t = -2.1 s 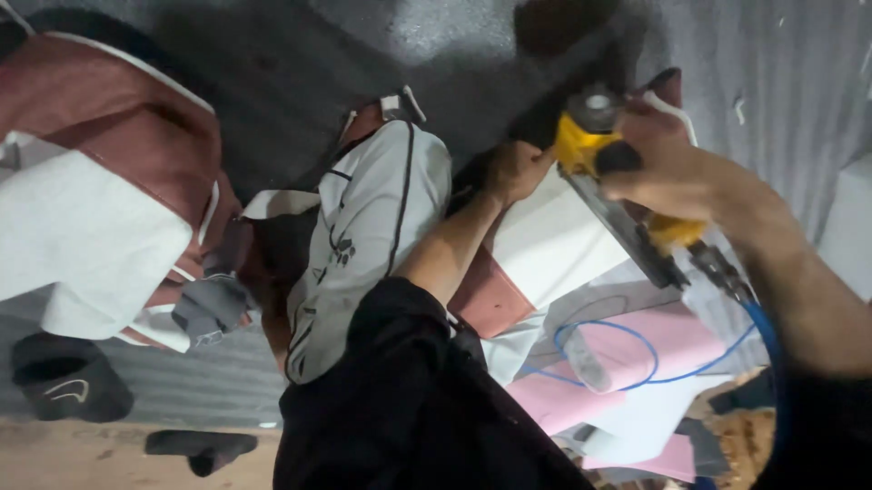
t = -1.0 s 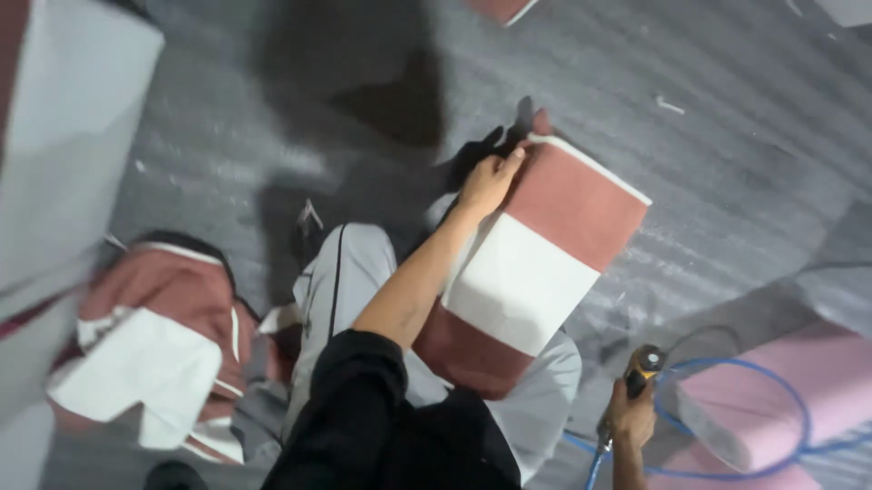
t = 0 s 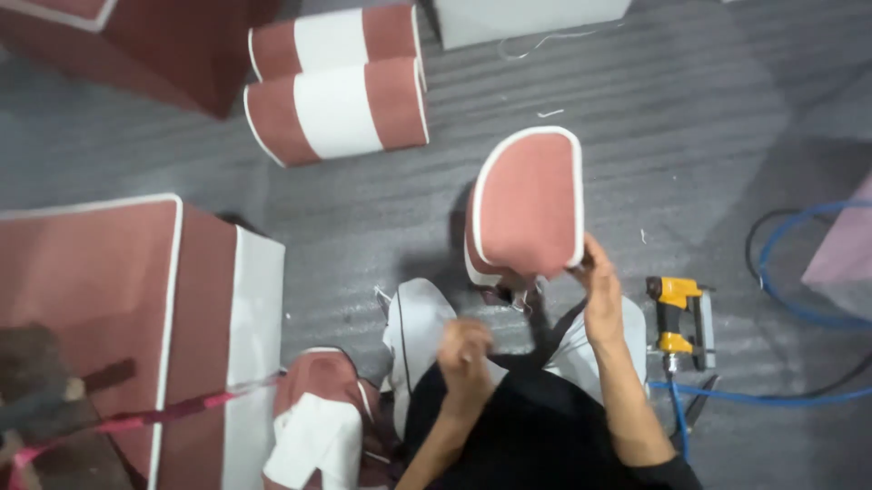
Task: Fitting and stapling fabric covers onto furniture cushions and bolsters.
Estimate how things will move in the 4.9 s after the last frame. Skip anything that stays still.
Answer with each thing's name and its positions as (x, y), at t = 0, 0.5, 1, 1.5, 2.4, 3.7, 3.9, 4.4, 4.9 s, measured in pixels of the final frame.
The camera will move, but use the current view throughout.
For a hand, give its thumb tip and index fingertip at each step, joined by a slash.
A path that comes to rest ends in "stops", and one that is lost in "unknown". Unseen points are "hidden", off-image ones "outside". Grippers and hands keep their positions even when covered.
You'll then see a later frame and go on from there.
red and white striped bolster: (525, 211) (565, 201) (552, 246) (555, 245) (557, 248) (490, 301) (496, 316) (581, 272) (546, 303)
left hand: (479, 332)/(485, 336) (567, 204)/(553, 162) (575, 277)/(548, 215) (575, 285)/(545, 223) (549, 268)/(527, 216) (407, 222)/(441, 232) (450, 240)/(474, 254) (497, 296)/(518, 300) (514, 267)/(482, 243)
right hand: (598, 266)/(582, 238) (584, 270)/(556, 270) (562, 299)/(560, 327) (565, 305)/(547, 317) (542, 303)/(543, 301) (570, 300)/(553, 305) (590, 301)/(583, 298) (648, 226)/(653, 217) (578, 246)/(579, 251)

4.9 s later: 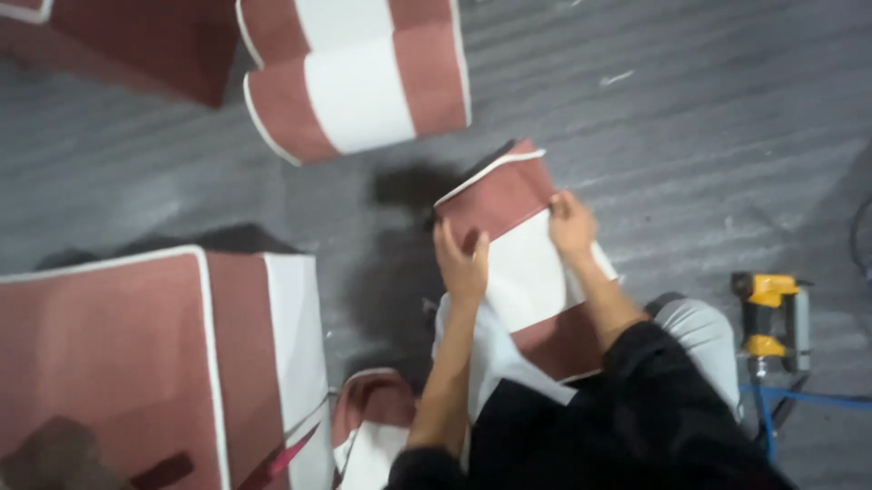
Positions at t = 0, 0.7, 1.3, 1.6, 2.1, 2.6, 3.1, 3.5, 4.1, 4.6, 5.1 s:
yellow pneumatic staple gun: (771, 317) (771, 317) (771, 317) (771, 317) (771, 317) (771, 317) (733, 269) (665, 244) (627, 247) (652, 238) (693, 236)
red and white striped bolster: (525, 265) (500, 269) (499, 274) (500, 267) (497, 279) (485, 278) (496, 281) (497, 277) (494, 280) (509, 272) (490, 281)
left hand: (483, 237)/(447, 218) (517, 185)/(514, 185) (528, 191)/(525, 176) (505, 197)/(485, 162) (557, 191)/(542, 199) (547, 205)/(530, 194) (546, 211)/(527, 200) (547, 212)/(529, 198) (546, 209)/(526, 199) (554, 192)/(531, 175) (448, 259)/(444, 259)
right hand: (550, 198)/(553, 203) (556, 203)/(555, 211) (581, 183)/(570, 205) (580, 173)/(567, 198) (584, 185)/(559, 209) (592, 206)/(556, 208) (678, 296)/(748, 277) (635, 258)/(617, 269) (590, 255)/(574, 263) (609, 249)/(602, 262) (523, 246)/(546, 226)

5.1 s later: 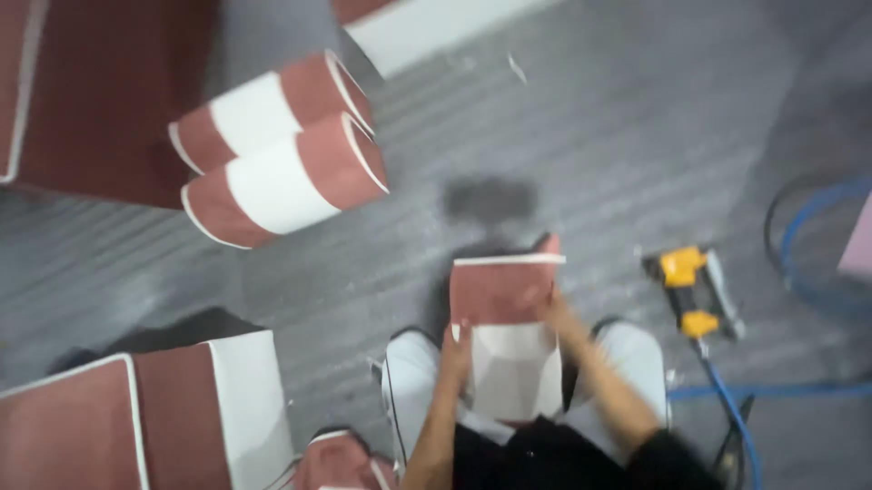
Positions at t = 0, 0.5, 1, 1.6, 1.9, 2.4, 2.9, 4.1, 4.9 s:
yellow pneumatic staple gun: (691, 290) (691, 290) (691, 290) (691, 290) (691, 290) (691, 290) (691, 290) (752, 276) (640, 412)
red and white striped bolster: (508, 336) (497, 333) (565, 342) (554, 350) (545, 333) (525, 320) (494, 302) (527, 313) (499, 321)
left hand: (466, 321)/(461, 317) (465, 325)/(455, 319) (453, 337)/(471, 297) (485, 296)/(480, 272) (487, 283)/(472, 247) (549, 307)/(517, 235) (556, 336)/(522, 255) (534, 322)/(504, 254) (516, 325)/(499, 254)
right hand: (536, 300)/(555, 276) (507, 289)/(517, 275) (607, 421)/(611, 368) (609, 395)/(595, 417) (623, 371)/(589, 387) (589, 384)/(572, 402) (562, 349)/(543, 353) (726, 276)/(748, 269) (581, 380)/(578, 349)

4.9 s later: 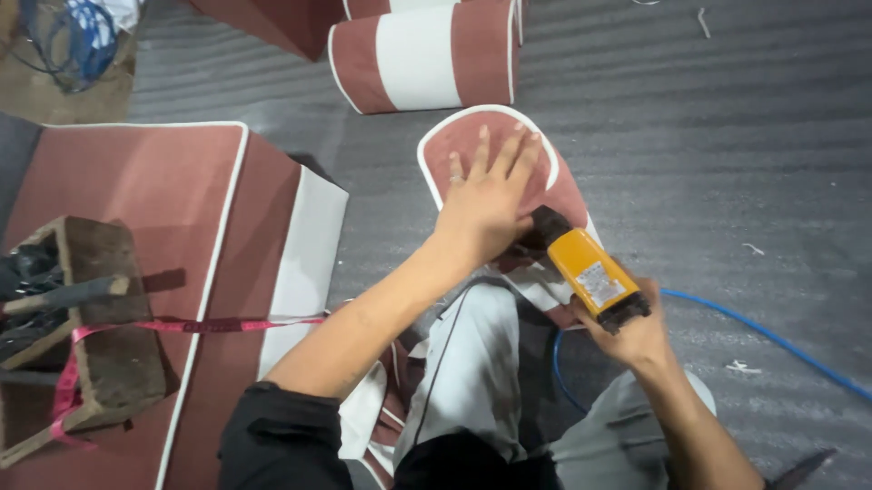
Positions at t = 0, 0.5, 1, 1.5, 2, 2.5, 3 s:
yellow pneumatic staple gun: (586, 269) (631, 261) (585, 306) stops
red and white striped bolster: (511, 211) (507, 210) (495, 179) (510, 221) (550, 177) (566, 313) (531, 387)
left hand: (528, 225)/(537, 137) (545, 243)/(540, 141) (541, 252)/(556, 202) (423, 178)/(451, 117) (507, 233)/(476, 188) (495, 249)/(500, 226) (503, 336)/(518, 338)
right hand: (571, 304)/(582, 274) (621, 292)/(645, 257) (676, 227)/(676, 207) (545, 289)/(585, 251) (660, 146)/(691, 89) (642, 386)/(705, 381) outside/(654, 449)

